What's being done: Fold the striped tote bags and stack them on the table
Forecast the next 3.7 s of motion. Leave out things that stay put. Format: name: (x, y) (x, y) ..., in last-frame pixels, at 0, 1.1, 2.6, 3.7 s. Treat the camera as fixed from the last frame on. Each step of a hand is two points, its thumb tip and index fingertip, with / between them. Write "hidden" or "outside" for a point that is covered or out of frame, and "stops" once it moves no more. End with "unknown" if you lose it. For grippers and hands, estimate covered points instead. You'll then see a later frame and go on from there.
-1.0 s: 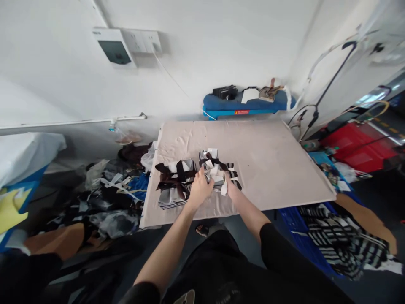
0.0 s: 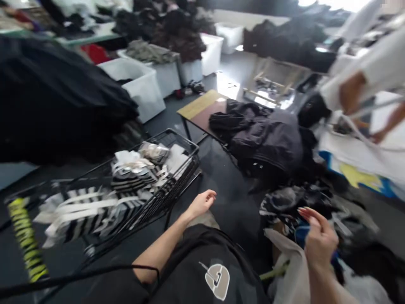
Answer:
striped fabric bundle with cream knot: (132, 170) (123, 163) (161, 141) (175, 154)
left hand: (213, 201)/(217, 199) (130, 167)/(132, 162) (153, 131)/(154, 133) (149, 146)/(137, 153)
right hand: (310, 219)/(303, 211) (153, 163)/(150, 168) (174, 140)/(174, 143) (181, 137)/(182, 137)

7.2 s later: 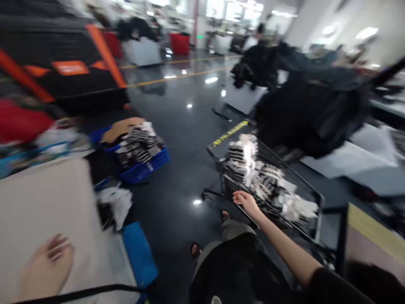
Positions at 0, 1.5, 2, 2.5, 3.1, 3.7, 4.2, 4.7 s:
striped fabric bundle with cream bow: (242, 154) (247, 152) (52, 275) outside hidden hidden hidden hidden
grey and white bundle with cream ties: (244, 173) (244, 173) (244, 173) (244, 173) (244, 173) (240, 169) (248, 161) (325, 186)

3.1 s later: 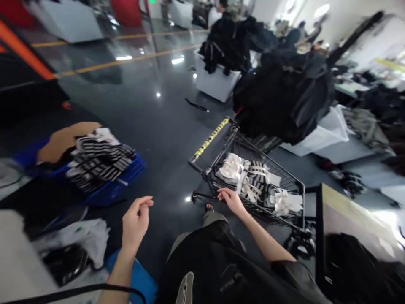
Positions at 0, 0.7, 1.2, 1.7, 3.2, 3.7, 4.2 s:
grey and white bundle with cream ties: (232, 169) (221, 178) (226, 171) (299, 181) (290, 182) stops
striped bundle with dark and cream ties: hidden (242, 160) (242, 160) (242, 160) (245, 162) (256, 137) (216, 152)
left hand: (146, 203)/(152, 198) (228, 162)/(224, 165) (244, 163)/(237, 158) (309, 169)/(313, 163) (240, 163)/(246, 157) (248, 138)/(252, 126) (218, 159)/(205, 134)
right hand: (222, 191)/(217, 191) (243, 171)/(239, 171) (253, 166)/(253, 166) (307, 183)/(302, 180) (284, 186)/(280, 186) (280, 179)/(276, 179) (224, 154)/(216, 154)

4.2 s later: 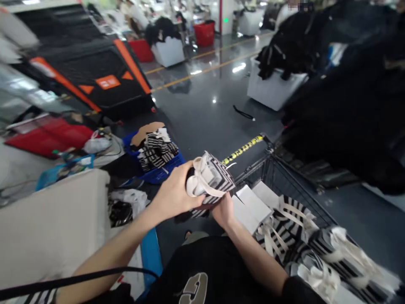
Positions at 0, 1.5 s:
striped bundle with dark and cream ties: (208, 182) outside
left hand: (200, 193)/(195, 161) outside
right hand: (223, 185)/(215, 181) outside

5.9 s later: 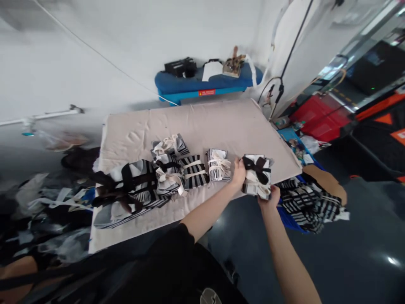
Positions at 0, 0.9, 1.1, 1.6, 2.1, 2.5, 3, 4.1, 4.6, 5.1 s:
striped bundle with dark and cream ties: (257, 176) (244, 166) (244, 166) (244, 166) (244, 166) (244, 166) hidden hidden hidden hidden
left hand: (244, 162)/(241, 159) (165, 170)/(167, 164) (164, 169)/(166, 165) (162, 169)/(167, 164) (161, 168)/(163, 171) (168, 166)/(173, 162) outside outside outside outside

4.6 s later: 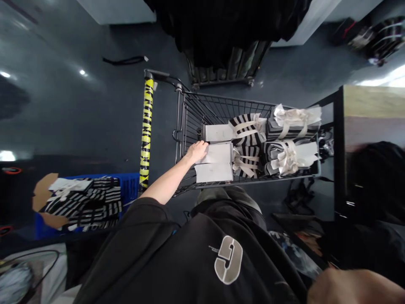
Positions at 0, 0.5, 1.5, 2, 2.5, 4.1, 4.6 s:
striped fabric bundle with cream straps: (247, 128) (247, 128) (247, 128) (245, 127) (245, 124) (203, 173) (211, 163)
left hand: (205, 153)/(207, 146) (210, 152)/(213, 145) (214, 145)/(215, 143) (258, 127)/(238, 120) (249, 121)/(237, 112) (194, 171)/(193, 167) (206, 159)/(206, 158)

